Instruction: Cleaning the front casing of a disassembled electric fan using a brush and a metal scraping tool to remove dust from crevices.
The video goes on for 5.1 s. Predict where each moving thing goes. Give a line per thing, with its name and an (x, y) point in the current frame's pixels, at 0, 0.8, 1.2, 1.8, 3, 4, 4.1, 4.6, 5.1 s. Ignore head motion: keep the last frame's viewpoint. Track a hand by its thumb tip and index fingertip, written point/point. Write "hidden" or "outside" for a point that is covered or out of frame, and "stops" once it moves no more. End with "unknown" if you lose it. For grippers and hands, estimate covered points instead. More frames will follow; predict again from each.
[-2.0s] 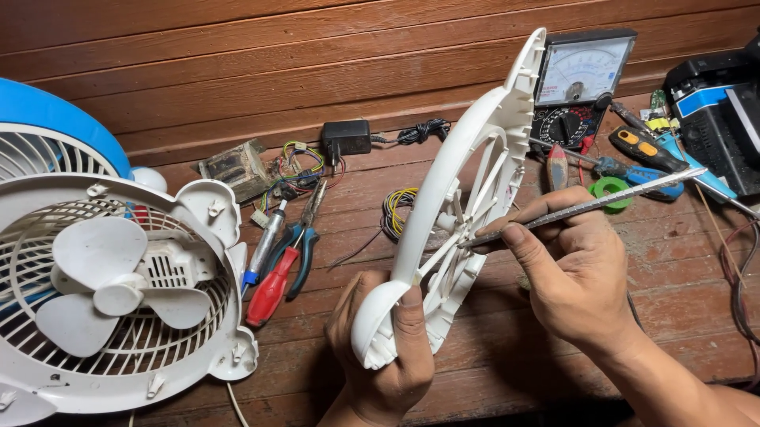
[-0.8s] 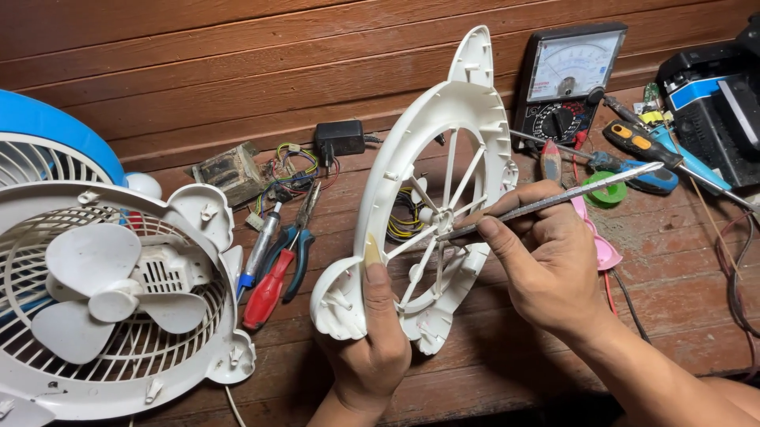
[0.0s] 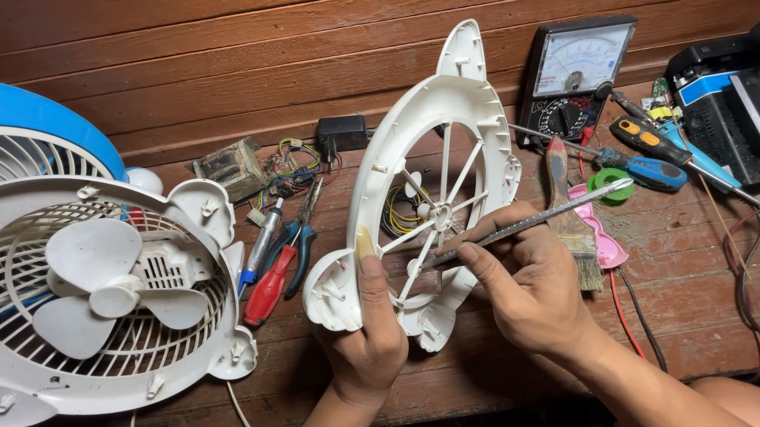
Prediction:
white plastic fan front casing: (437, 213) (440, 215) (440, 214) (445, 214) (428, 212) (437, 216) (430, 218) (426, 217) (406, 214)
long metal scraping tool: (528, 222) (533, 215) (528, 221) (520, 235) (708, 173) (545, 295) (569, 270) (607, 260) (615, 161)
paintbrush with red-tipped wooden handle: (564, 216) (564, 216) (564, 216) (564, 216) (614, 188) (568, 264) (592, 248) (602, 224) (596, 182)
left hand: (368, 260)/(380, 263) (376, 262)/(390, 275) (373, 261)/(390, 280) (378, 261)/(392, 264) (392, 284)/(368, 266) (377, 281)/(389, 286) (379, 279)/(387, 291) (366, 272)/(372, 263) (318, 247)/(321, 224)
right hand: (462, 244)/(457, 243) (467, 239)/(468, 236) (462, 251)/(465, 244) (463, 263)/(445, 261) (610, 191)/(608, 183) (511, 266)/(514, 246) (530, 238)/(536, 227) (555, 219)/(563, 207) (604, 181)/(619, 201)

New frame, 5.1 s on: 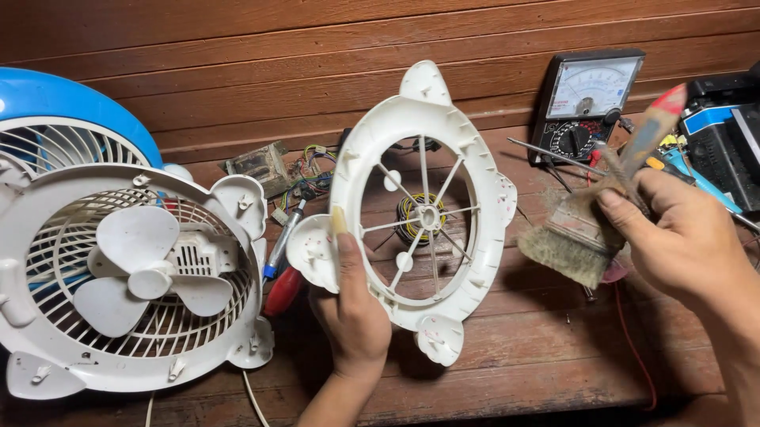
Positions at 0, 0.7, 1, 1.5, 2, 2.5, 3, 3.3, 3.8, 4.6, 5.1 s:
white plastic fan front casing: (427, 217) (444, 243) (460, 256) (465, 199) (486, 208) (470, 210) (456, 203) (456, 200) (459, 202) stops
long metal scraping tool: (622, 180) (597, 180) (572, 193) (633, 165) (651, 241) (607, 205) (569, 186) (564, 184) (568, 186) (548, 200) (565, 188)
paintbrush with red-tipped wooden handle: (606, 193) (542, 166) stops
left hand: (346, 242)/(347, 223) (334, 215)/(368, 253) (337, 211)/(383, 246) (392, 245)/(408, 252) (433, 303)/(421, 275) (413, 278)/(408, 263) (396, 259)/(390, 255) (398, 259)/(392, 238) (401, 259)/(395, 248) (401, 259)/(395, 251) (401, 259)/(398, 245)
right hand: (612, 199)/(626, 218) (567, 200)/(565, 194) (546, 211)/(569, 240) (585, 176)/(594, 165) (638, 232)/(569, 248) (531, 217)/(538, 214) (498, 200)/(483, 209) (497, 198)/(488, 204) (497, 201)/(481, 209) (484, 221)/(477, 225) (496, 205)/(482, 213)

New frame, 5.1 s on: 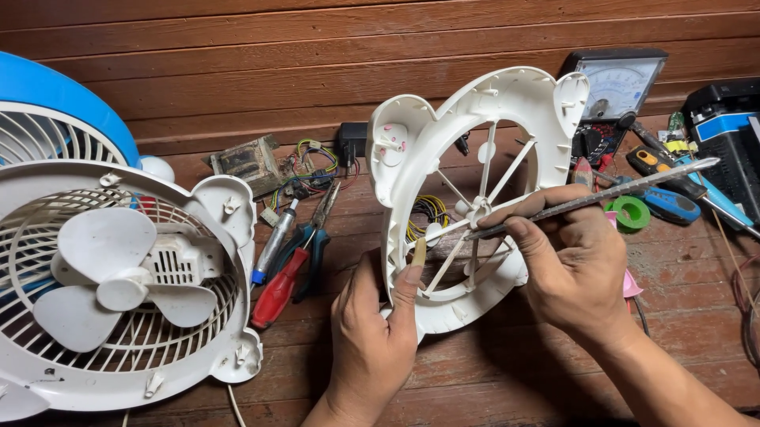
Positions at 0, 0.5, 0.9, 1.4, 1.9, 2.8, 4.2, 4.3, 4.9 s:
white plastic fan front casing: (479, 211) (480, 212) (480, 212) (478, 212) (472, 212) (474, 214) (510, 218) stops
long metal scraping tool: (591, 199) (579, 201) (574, 198) (577, 204) (543, 231) (551, 228) (647, 199) (630, 207) (644, 203)
left hand: (410, 272)/(405, 255) (411, 273)/(404, 264) (412, 274)/(405, 261) (410, 271)/(406, 251) (405, 270)/(398, 255) (408, 269)/(398, 257) (452, 328)/(441, 294) (449, 327)/(441, 294) (456, 334)/(444, 296)
right hand: (514, 214)/(497, 222) (503, 223)/(497, 226) (500, 224)/(499, 225) (503, 228)/(512, 220) (479, 258)/(478, 253) (484, 249)/(476, 249) (551, 226)/(547, 228) (540, 236)/(538, 236) (545, 233)/(546, 235)

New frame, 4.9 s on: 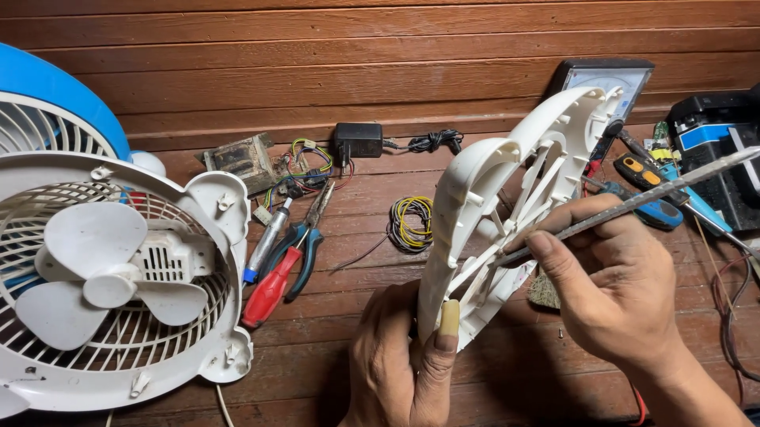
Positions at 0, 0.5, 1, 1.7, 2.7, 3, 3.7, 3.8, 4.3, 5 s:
white plastic fan front casing: (502, 223) (500, 222) (502, 222) (508, 223) (511, 223) (510, 219) (540, 211) (540, 211) stops
long metal scraping tool: (629, 205) (605, 213) (625, 206) (612, 213) (621, 217) (639, 222) (671, 199) (668, 196) (687, 199) (647, 207)
left hand: (448, 330)/(436, 294) (445, 331)/(433, 291) (450, 331)/(434, 293) (455, 332)/(442, 301) (458, 329)/(443, 300) (454, 329)/(442, 294) (491, 339)/(469, 284) (496, 338)/(470, 285) (501, 343)/(478, 290) (500, 335)/(479, 288)
right hand: (535, 233)/(536, 235) (519, 249)/(532, 244) (529, 236)/(537, 235) (522, 249)/(530, 248) (529, 252)/(533, 260) (557, 230)/(564, 234) (573, 215)/(555, 231) (573, 215)/(574, 219) (579, 222)/(574, 230) (549, 244)/(555, 244)

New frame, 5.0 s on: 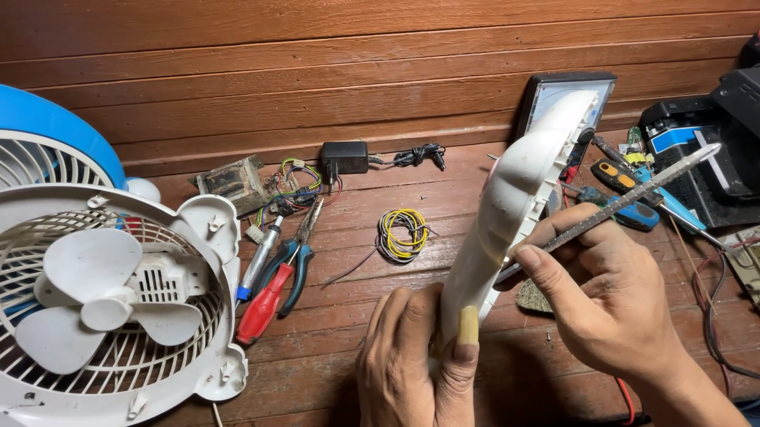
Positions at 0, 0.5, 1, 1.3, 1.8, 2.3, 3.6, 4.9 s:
long metal scraping tool: (608, 212) (619, 206) (593, 219) (594, 219) (605, 217) (599, 216) (571, 237) (614, 213)
left hand: (468, 338)/(456, 296) (466, 339)/(455, 297) (464, 331)/(459, 300) (464, 339)/(454, 296) (460, 339)/(451, 296) (453, 330)/(447, 292) (454, 329)/(446, 289) (460, 331)/(450, 292)
right hand: (522, 251)/(528, 250) (531, 241)/(532, 243) (513, 261)/(517, 259) (515, 260)/(520, 258) (522, 253)/(525, 252) (520, 256)/(524, 251) (499, 278)/(501, 275) (533, 238)/(539, 239)

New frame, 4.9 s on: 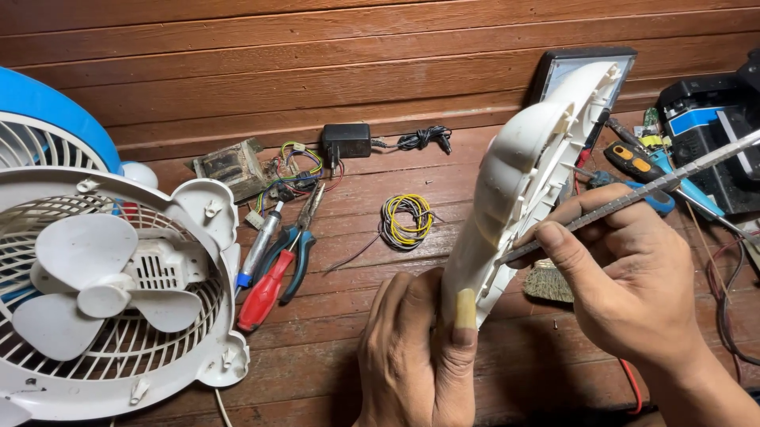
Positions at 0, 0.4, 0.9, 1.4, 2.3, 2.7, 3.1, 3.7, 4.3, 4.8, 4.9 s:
long metal scraping tool: (634, 197) (612, 214) (630, 206) (630, 202) (586, 229) (601, 219) (610, 216) (615, 207) (602, 214) (643, 191) (601, 216)
right hand: (544, 224)/(550, 225) (521, 252)/(532, 251) (534, 239)/(542, 238) (534, 236)/(545, 233) (507, 275)/(508, 268) (517, 269)/(517, 260) (517, 259)/(522, 257) (527, 241)/(534, 241) (518, 250)/(526, 249) (553, 209)/(559, 210) (523, 243)/(533, 242)

